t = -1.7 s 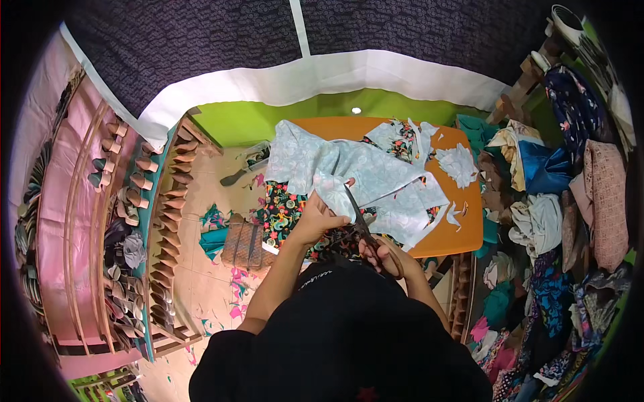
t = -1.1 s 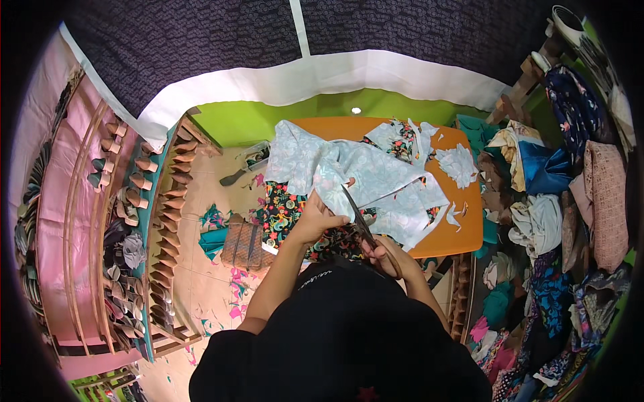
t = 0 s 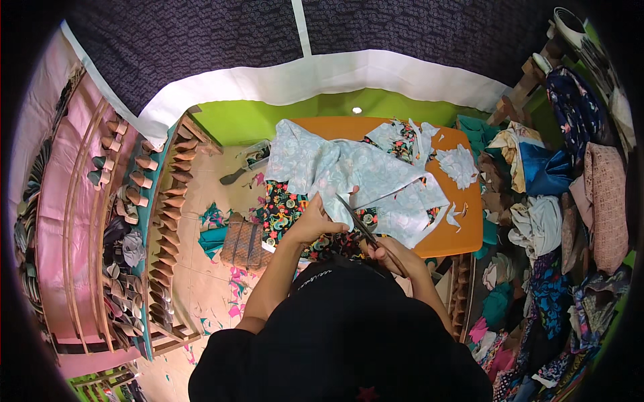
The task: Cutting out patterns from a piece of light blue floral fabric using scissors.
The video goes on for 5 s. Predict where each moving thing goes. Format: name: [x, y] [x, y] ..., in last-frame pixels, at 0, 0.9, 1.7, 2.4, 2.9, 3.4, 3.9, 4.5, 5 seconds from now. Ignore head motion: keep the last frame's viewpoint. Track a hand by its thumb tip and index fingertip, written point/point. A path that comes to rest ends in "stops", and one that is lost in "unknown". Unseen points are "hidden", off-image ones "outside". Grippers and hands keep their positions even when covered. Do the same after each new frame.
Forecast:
left hand: [346, 227]/[342, 184] [345, 233]/[347, 189] [335, 202]/[333, 194] [347, 211]/[335, 188] [347, 213]/[331, 186] [344, 214]/[330, 186] [344, 202]/[341, 195] stops
right hand: [382, 253]/[377, 253] [381, 253]/[377, 256] [362, 250]/[376, 254] [384, 248]/[366, 252] [387, 243]/[364, 251] [384, 243]/[373, 252] [376, 243]/[377, 249] [380, 244]/[371, 248] [366, 241]/[370, 252]

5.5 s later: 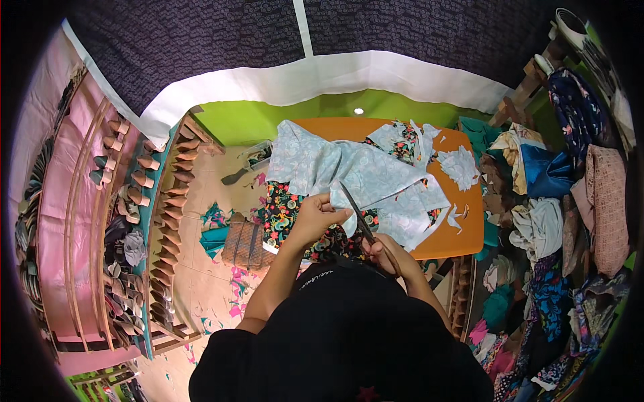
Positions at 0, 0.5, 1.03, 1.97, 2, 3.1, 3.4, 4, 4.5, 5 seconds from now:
small pale pattern template: [339, 198] [338, 199] [340, 200] [341, 201] [341, 201] [342, 201] [341, 199] [344, 196] [345, 189] [342, 185]
right hand: [375, 244]/[367, 249] [362, 247]/[371, 252] [384, 252]/[364, 252] [377, 248]/[365, 250] [379, 249]/[367, 251] [385, 251]/[358, 247] [380, 252]/[363, 252] [379, 254]/[365, 247] [369, 247]/[367, 253] [375, 244]/[362, 253]

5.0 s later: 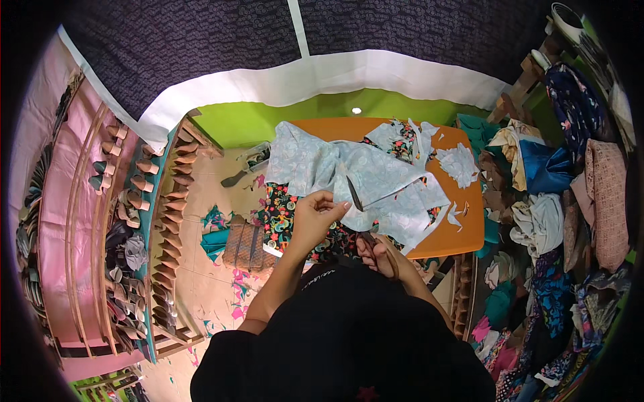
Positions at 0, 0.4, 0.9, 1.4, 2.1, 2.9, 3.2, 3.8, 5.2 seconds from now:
right hand: [375, 244]/[363, 253] [381, 248]/[366, 251] [379, 248]/[368, 248] [372, 241]/[363, 250] [377, 241]/[366, 251] [375, 247]/[368, 251] [367, 244]/[360, 249] [386, 250]/[370, 253] [367, 250]/[362, 242]

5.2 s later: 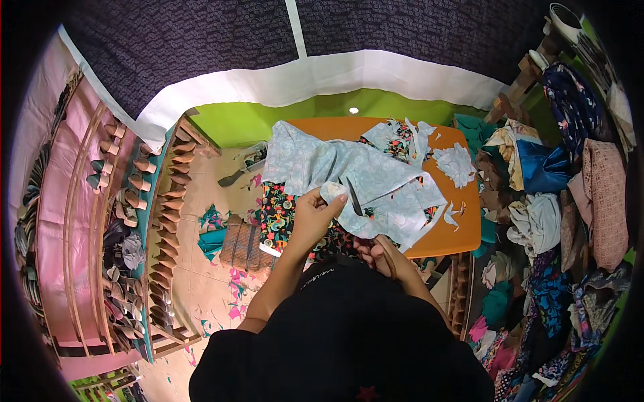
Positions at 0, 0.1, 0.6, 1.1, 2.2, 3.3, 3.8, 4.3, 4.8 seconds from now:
right hand: [362, 249]/[357, 241] [367, 245]/[354, 238] [374, 247]/[354, 236] [372, 241]/[356, 235] [367, 246]/[364, 241] [363, 246]/[369, 246] [381, 251]/[364, 245] [376, 245]/[366, 247] [367, 250]/[370, 242]

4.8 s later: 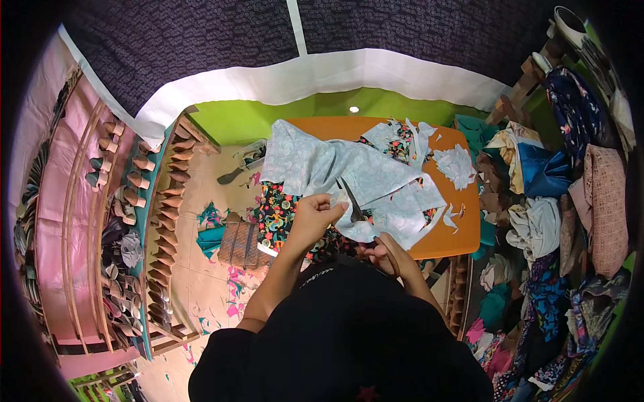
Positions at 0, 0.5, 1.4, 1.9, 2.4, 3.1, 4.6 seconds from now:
left hand: [343, 207]/[343, 207] [342, 206]/[342, 208] [350, 214]/[347, 218] [343, 202]/[337, 217] stops
right hand: [366, 253]/[369, 244] [371, 253]/[369, 250] [385, 253]/[363, 250] [370, 252]/[367, 244] [379, 252]/[366, 249] [366, 248]/[373, 253] [370, 251]/[369, 250]

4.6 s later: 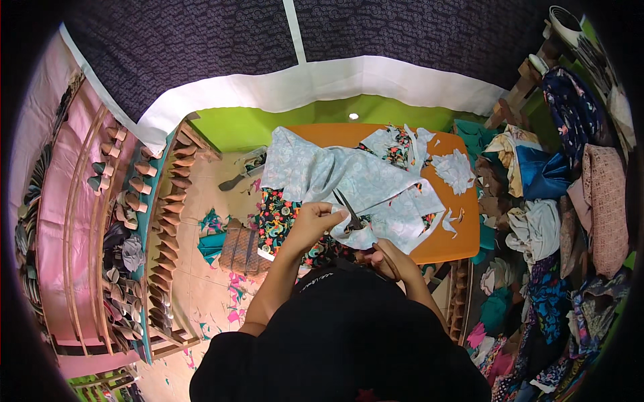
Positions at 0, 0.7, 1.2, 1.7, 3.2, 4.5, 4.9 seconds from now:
light blue fabric cutout: hidden hidden hidden [352, 234] [325, 232] [344, 214] [334, 209]
left hand: [346, 213]/[333, 226] [349, 220]/[342, 229] [346, 219]/[338, 227] [343, 217]/[337, 224] [346, 214]/[341, 219] [349, 218]/[363, 226] [339, 212]/[345, 219]
right hand: [367, 256]/[367, 255] [374, 256]/[371, 254] [365, 251]/[374, 256] [369, 251]/[371, 256] [378, 254]/[371, 255] [379, 239]/[369, 255] [379, 244]/[364, 255]

